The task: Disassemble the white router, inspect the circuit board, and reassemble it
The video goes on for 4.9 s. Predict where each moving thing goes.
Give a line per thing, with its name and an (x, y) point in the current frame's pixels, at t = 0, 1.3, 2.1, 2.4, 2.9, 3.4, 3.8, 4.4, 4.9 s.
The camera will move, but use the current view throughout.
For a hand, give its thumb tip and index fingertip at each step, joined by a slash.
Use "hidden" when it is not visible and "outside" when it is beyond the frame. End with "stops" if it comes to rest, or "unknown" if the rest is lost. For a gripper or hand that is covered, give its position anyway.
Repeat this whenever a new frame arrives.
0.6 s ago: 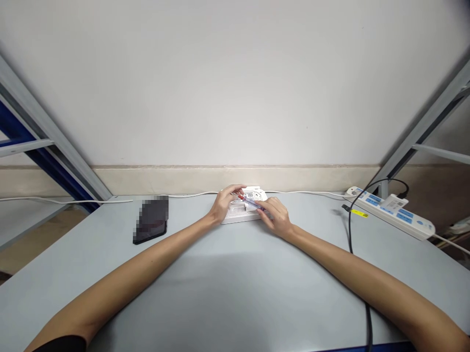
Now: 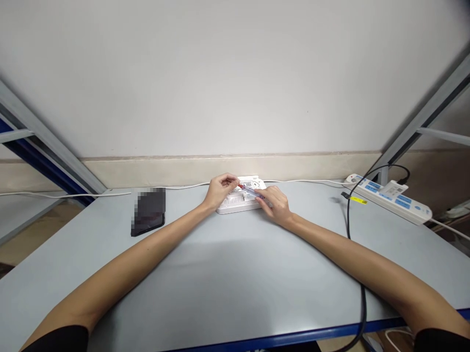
blue and red screwdriver: (253, 193) (254, 198) (253, 197) (253, 197) (254, 196) (253, 196) (252, 196) (255, 200) (258, 202)

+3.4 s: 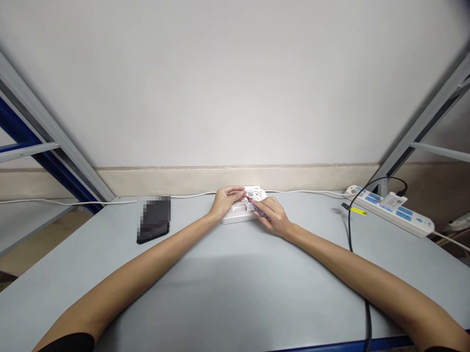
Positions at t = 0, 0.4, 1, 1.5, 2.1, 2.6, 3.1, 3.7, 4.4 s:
blue and red screwdriver: (256, 206) (255, 205) (257, 210) (260, 212) (271, 170) (263, 171) (264, 174) (264, 174) (260, 181)
left hand: (246, 193)/(245, 190) (246, 192)/(243, 187) (245, 192)/(245, 190) (245, 193)/(243, 191) (255, 219)/(251, 194) (248, 222)/(247, 195) (246, 223)/(247, 195) (245, 223)/(247, 195) (248, 204)/(248, 199)
right hand: (256, 214)/(251, 202) (256, 215)/(250, 204) (255, 216)/(251, 201) (257, 216)/(252, 204) (266, 170)/(266, 180) (261, 175)/(262, 181) (262, 178)/(264, 184) (260, 178)/(263, 183) (257, 167)/(259, 175)

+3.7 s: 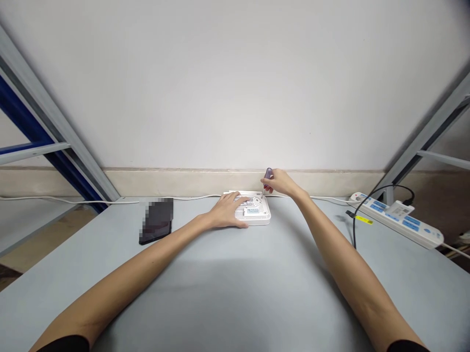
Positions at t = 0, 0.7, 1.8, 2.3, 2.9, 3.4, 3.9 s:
left hand: (248, 228)/(250, 199) (251, 208)/(251, 203) stops
right hand: (264, 183)/(266, 188) (261, 172)/(263, 179) (263, 172)/(268, 176) (269, 168)/(266, 177) (267, 169)/(267, 176) (267, 167)/(263, 178) (263, 171)/(265, 178)

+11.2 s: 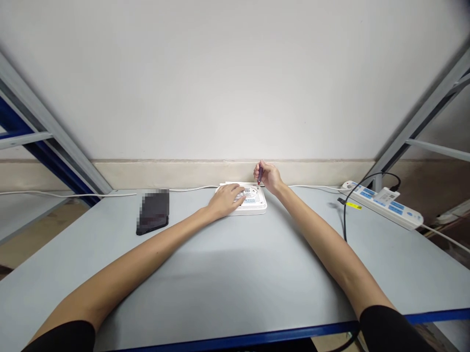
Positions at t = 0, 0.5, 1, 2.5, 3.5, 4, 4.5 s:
right hand: (259, 159)/(258, 169) (259, 158)/(262, 171) (256, 159)/(259, 173) (258, 160)/(261, 168) (257, 161)/(263, 172) (257, 169)/(260, 175) (264, 178)/(259, 181)

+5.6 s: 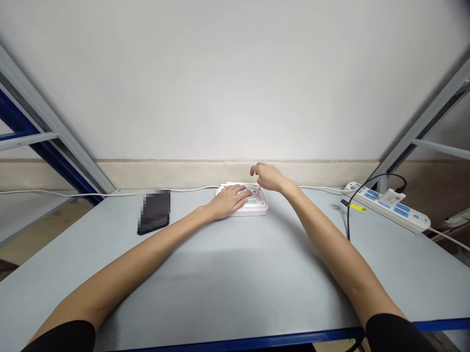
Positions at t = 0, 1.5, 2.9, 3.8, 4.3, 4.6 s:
left hand: (246, 200)/(253, 195) (246, 199)/(245, 190) stops

